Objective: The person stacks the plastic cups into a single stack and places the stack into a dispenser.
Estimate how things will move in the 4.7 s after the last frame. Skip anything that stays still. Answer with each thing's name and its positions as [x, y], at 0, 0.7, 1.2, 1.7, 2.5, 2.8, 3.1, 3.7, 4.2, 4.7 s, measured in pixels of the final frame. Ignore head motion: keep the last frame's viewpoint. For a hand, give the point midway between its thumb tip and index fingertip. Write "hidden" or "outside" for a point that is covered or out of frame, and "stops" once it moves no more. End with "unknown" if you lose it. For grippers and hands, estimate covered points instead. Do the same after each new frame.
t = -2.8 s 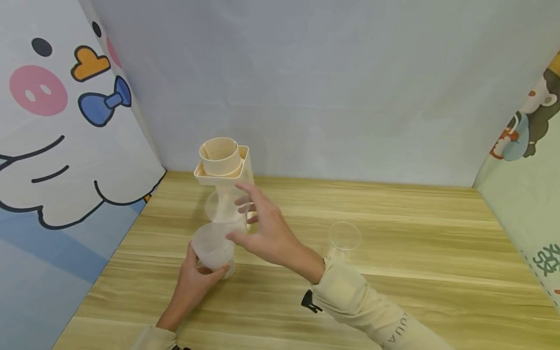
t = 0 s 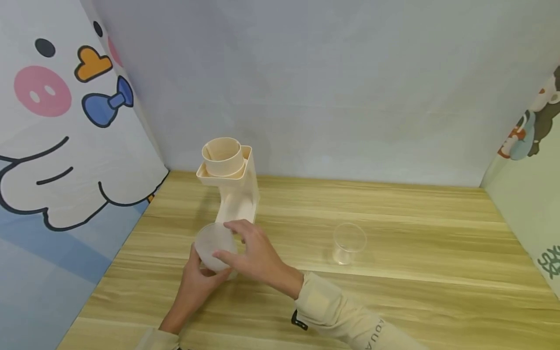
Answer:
right hand: [220, 235] [233, 244] [249, 253] [268, 263] [297, 272] [309, 275] [319, 279] [344, 267] [346, 242] [334, 235]

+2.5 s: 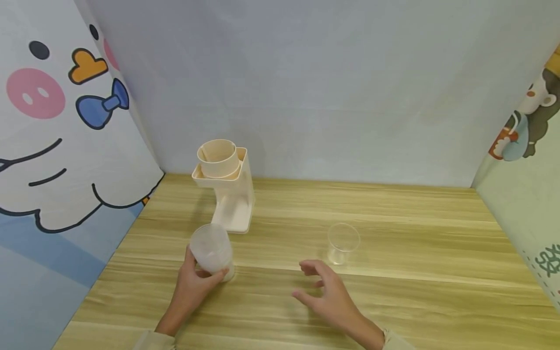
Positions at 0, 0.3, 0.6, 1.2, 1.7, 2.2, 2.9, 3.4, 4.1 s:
clear plastic cup: [342, 243] [342, 243] [342, 243] [342, 243] [342, 244] [338, 244] [323, 244] [313, 241] [290, 236]
right hand: [292, 272] [303, 275] [314, 279] [338, 267] [340, 242] [328, 235] [315, 236] [304, 232] [287, 228]

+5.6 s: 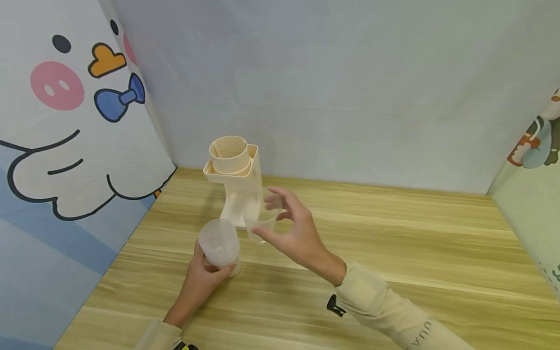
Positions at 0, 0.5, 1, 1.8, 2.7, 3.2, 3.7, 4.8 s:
stack of translucent plastic cups: [220, 246] [222, 245] [222, 247] [222, 246] [219, 244] [222, 243] [224, 236] [228, 214]
clear plastic cup: [262, 218] [244, 210] [224, 207] [216, 227] [217, 238] hidden hidden hidden
left hand: [224, 243] [225, 244] [225, 244] [225, 244] [214, 243] [213, 238] [214, 229] [216, 206]
right hand: [258, 207] [242, 201] [224, 201] [216, 221] [231, 230] [230, 232] [233, 224] [233, 202]

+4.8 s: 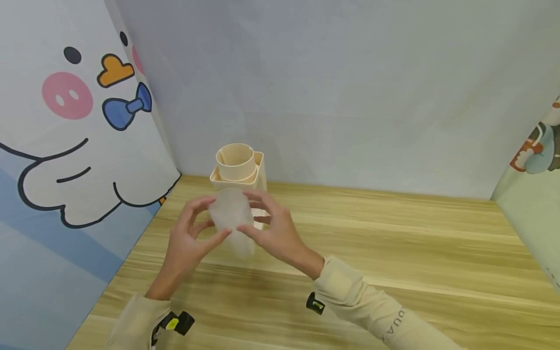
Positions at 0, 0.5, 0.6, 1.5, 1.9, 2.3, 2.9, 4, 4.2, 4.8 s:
stack of translucent plastic cups: [235, 220] [235, 204] [235, 200] [227, 152] [225, 125] [225, 121] [228, 129] [232, 137] [232, 139] [234, 148]
left hand: [222, 212] [221, 196] [220, 189] [209, 134] [206, 111] [207, 108] [210, 116] [218, 126] [219, 126] [221, 138]
right hand: [239, 208] [240, 191] [240, 184] [232, 132] [229, 109] [228, 106] [231, 115] [237, 124] [238, 125] [240, 138]

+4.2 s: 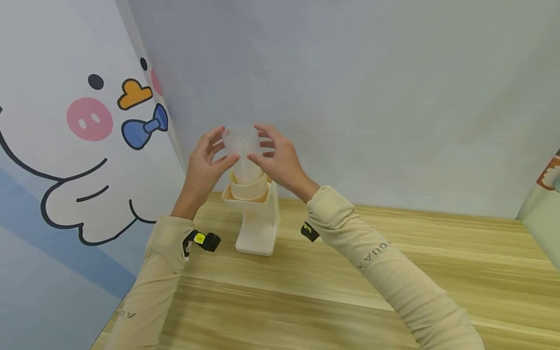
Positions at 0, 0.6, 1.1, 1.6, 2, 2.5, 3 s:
stack of translucent plastic cups: [244, 157] [246, 165] [246, 165] [246, 170] [246, 171] [247, 176] [247, 176]
left hand: [231, 144] [233, 155] [234, 158] [234, 163] [235, 162] [237, 170] [236, 170]
right hand: [250, 143] [251, 154] [253, 156] [253, 159] [252, 160] [254, 167] [258, 171]

